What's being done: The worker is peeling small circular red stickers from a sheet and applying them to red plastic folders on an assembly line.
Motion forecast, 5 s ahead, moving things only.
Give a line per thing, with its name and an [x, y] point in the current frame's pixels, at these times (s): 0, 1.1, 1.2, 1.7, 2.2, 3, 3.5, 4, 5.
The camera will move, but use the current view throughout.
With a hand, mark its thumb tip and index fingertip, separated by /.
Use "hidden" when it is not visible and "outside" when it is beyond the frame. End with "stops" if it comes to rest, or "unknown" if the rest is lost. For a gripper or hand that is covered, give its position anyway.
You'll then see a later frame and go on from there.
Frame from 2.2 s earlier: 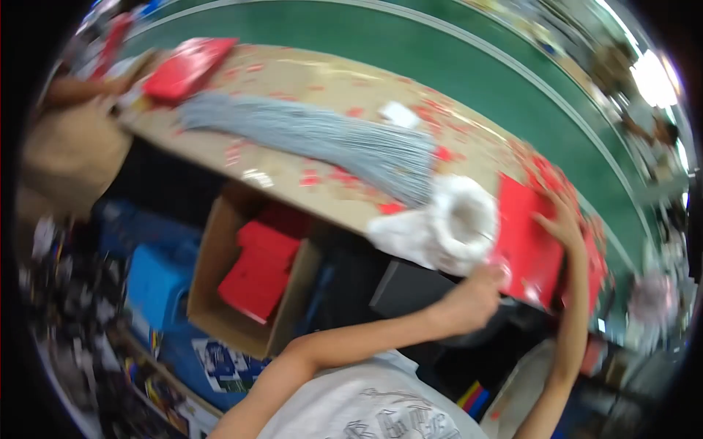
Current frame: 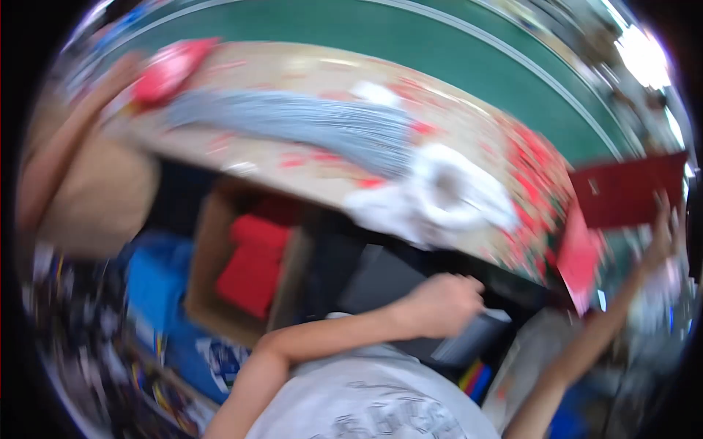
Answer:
red sheet with punched holes: [628, 192] [573, 252] [576, 241] stops
black sheet with white adhesive strips: [417, 307] [384, 323] [383, 321] [381, 317] [390, 314] [390, 317] [319, 125] stops
left hand: [458, 313]/[459, 307] [412, 295]/[400, 299] [411, 294]/[399, 298] [410, 290]/[396, 291] [414, 286]/[399, 286] [374, 269]/[371, 257] [293, 79]/[281, 90] [476, 228]/[482, 209] [500, 374]/[503, 366]
right hand: [656, 177]/[663, 156] [578, 223]/[588, 207] [566, 221]/[580, 205] [544, 239]/[562, 231] [528, 253]/[548, 240] [464, 310]/[460, 276] [467, 302]/[466, 290] [509, 362]/[511, 358] [494, 359]/[498, 344]

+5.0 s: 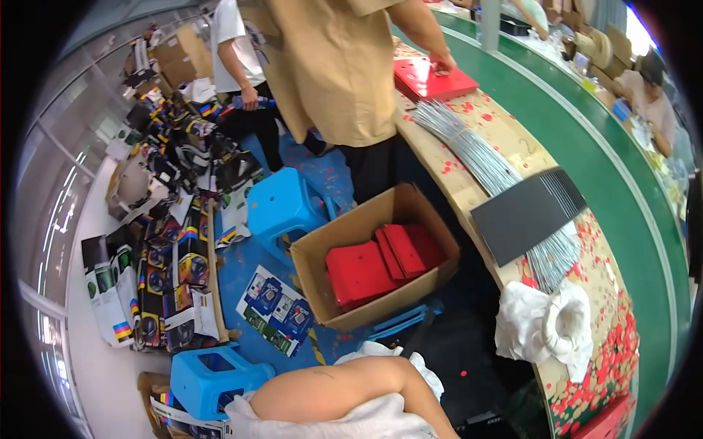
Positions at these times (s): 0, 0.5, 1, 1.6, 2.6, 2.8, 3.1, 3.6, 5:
left hand: outside outside outside outside outside outside outside outside [527, 403]/[555, 356]

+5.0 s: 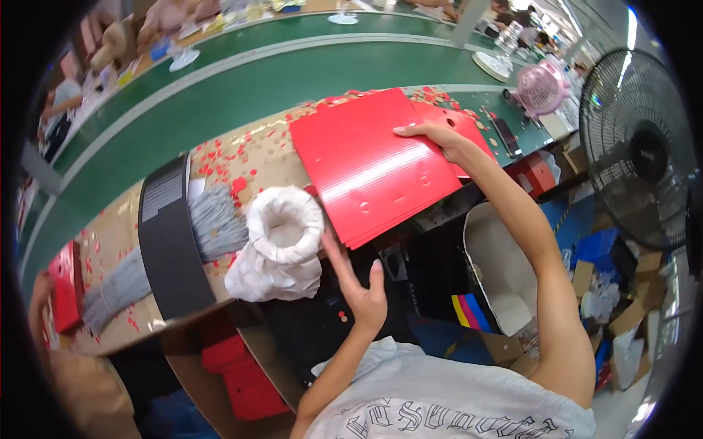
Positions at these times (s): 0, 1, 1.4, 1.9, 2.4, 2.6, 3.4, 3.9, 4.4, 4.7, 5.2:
thick stack of red sheets: [373, 165] [378, 168] [371, 179] [358, 186] stops
left hand: [382, 262]/[329, 231] [381, 262]/[348, 227] [368, 266]/[341, 236] [350, 279]/[335, 248] [381, 101]/[379, 88] [355, 108]/[351, 107] [358, 113]/[355, 114] stops
right hand: [399, 130]/[393, 135] [406, 137]/[402, 144] [389, 146]/[405, 139] [366, 151]/[366, 122] [340, 155]/[338, 130] [339, 157]/[343, 142] [351, 155]/[350, 145] stops

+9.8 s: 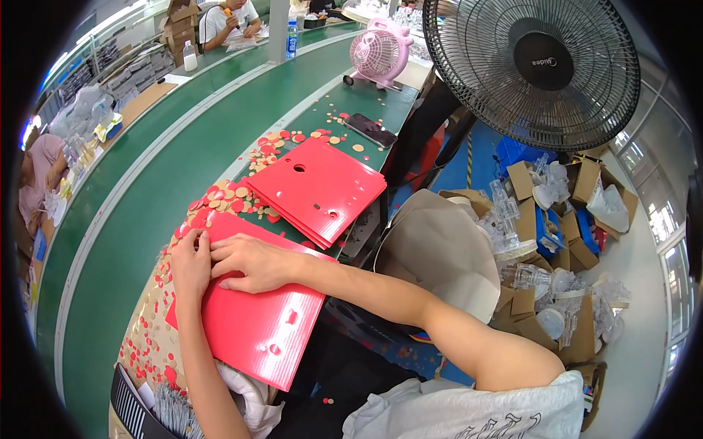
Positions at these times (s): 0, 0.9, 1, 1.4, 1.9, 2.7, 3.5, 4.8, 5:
right hand: [226, 288]/[213, 281] [227, 288]/[213, 280] [226, 288]/[213, 280] [225, 279]/[215, 272] outside outside outside outside outside

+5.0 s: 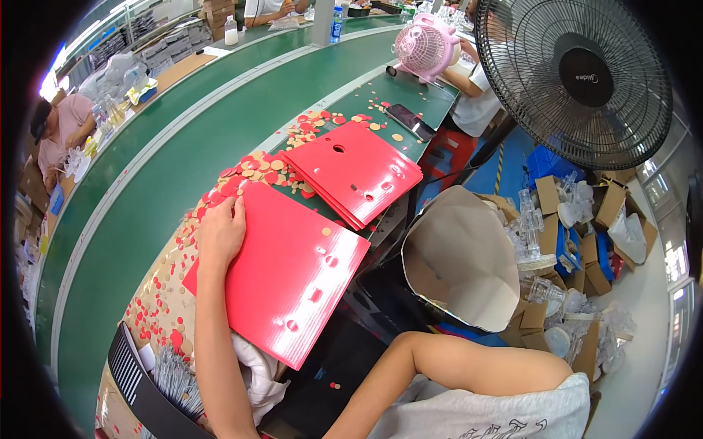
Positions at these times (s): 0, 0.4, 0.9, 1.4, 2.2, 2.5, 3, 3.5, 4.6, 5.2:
black sheet with white adhesive strips: [141, 387] [141, 387] [141, 387] [166, 405] [272, 431] [281, 434] [287, 435] [289, 428] outside [323, 407]
left hand: [239, 198]/[234, 212] [244, 197]/[240, 204] [133, 268]/[121, 256] [142, 392]/[121, 386] outside outside outside outside/[226, 431] [304, 430]/[288, 417] [338, 351]/[291, 320]
right hand: outside outside outside outside outside outside outside outside [327, 401]/[324, 399] [271, 305]/[272, 298]

